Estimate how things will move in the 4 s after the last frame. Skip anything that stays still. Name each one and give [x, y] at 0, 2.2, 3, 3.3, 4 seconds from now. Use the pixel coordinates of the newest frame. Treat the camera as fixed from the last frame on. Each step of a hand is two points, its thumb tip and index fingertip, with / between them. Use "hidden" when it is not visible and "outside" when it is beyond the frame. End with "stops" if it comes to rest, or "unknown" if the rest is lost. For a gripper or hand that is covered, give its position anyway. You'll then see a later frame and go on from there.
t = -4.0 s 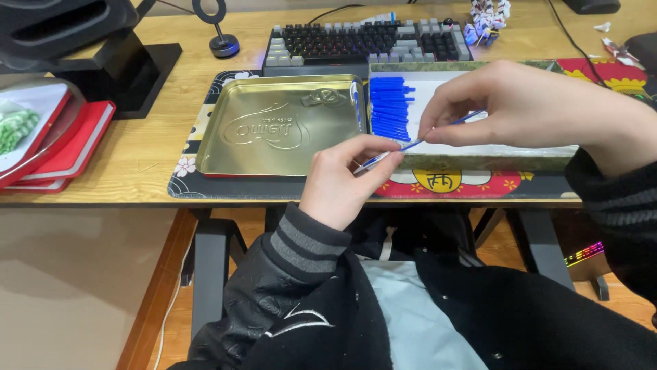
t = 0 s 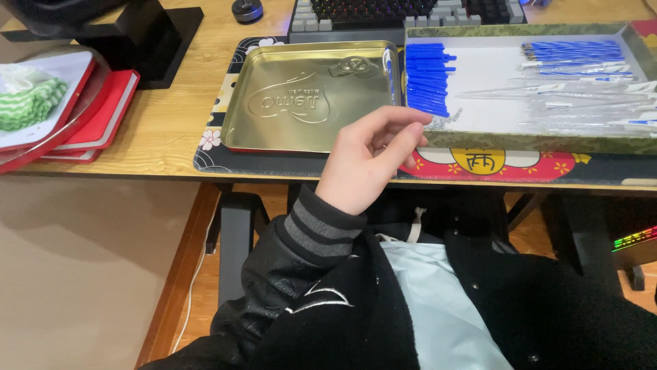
clear pen barrel with white clip: [388, 144] [404, 145] stops
left hand: [418, 128]/[429, 118] [430, 143]/[440, 133] stops

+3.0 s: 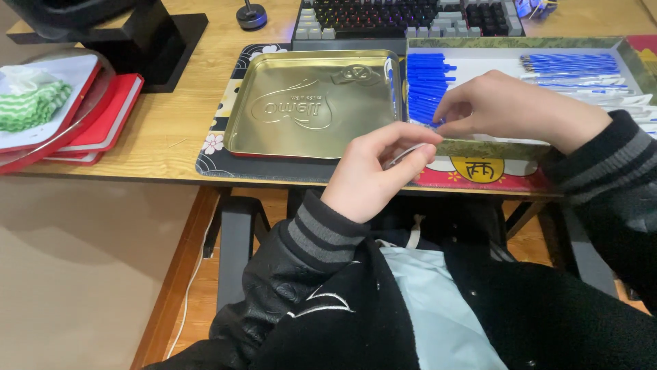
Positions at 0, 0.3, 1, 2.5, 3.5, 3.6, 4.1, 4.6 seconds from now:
clear pen barrel with white clip: [403, 154] [406, 155] [405, 155] [397, 153] [390, 146] [390, 144] [390, 145] [359, 132]
thin blue ink refill: hidden hidden hidden [481, 123] [457, 105] [458, 102] [461, 106] [557, 52]
left hand: [430, 150]/[439, 145] [432, 152]/[441, 145] [431, 151]/[442, 143] [428, 144]/[429, 147] [418, 139]/[417, 134] [418, 139]/[416, 134] [420, 139]/[418, 130] [390, 111]/[396, 94]
right hand: [438, 130]/[440, 129] [442, 128]/[443, 133] [559, 48]/[574, 60] [483, 119]/[484, 133] [445, 118]/[437, 125] [448, 116]/[441, 123] [452, 114]/[449, 122] [581, 42]/[579, 46]

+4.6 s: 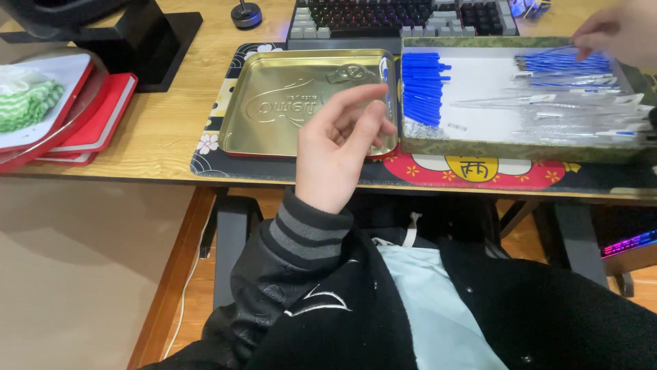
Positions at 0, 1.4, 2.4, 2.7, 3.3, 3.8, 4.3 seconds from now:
left hand: [381, 110]/[388, 94] [393, 121]/[400, 118] [388, 117]/[395, 113] [388, 117]/[395, 114] [387, 117]/[394, 114] [386, 116]/[397, 106] [409, 133]/[415, 122]
right hand: [573, 41]/[571, 45] [421, 116]/[421, 114] [433, 119]/[427, 122] [423, 117]/[422, 125] [436, 92]/[438, 94] [419, 108]/[406, 93] [419, 129]/[411, 121]

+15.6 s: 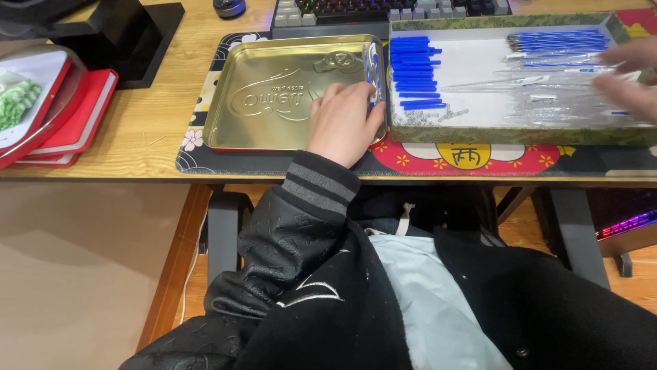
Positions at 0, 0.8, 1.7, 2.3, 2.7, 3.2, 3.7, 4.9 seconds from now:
clear pen barrel with white clip: [373, 78] [358, 62] stops
clear pen barrel with white clip: hidden hidden [407, 68] [385, 57] [380, 50] [380, 94] stops
left hand: [380, 104]/[371, 102] [371, 102]/[375, 85] [359, 110]/[372, 95] [359, 105]/[369, 78] [359, 105]/[353, 49] [372, 116]/[382, 82] [376, 118]/[384, 86] [378, 113]/[383, 88]
right hand: [594, 83]/[597, 56] [579, 84]/[580, 79] outside/[408, 36] [421, 114]/[427, 122] [431, 111]/[440, 124] [414, 64]/[413, 62] [411, 69]/[410, 74] [554, 23]/[560, 30]

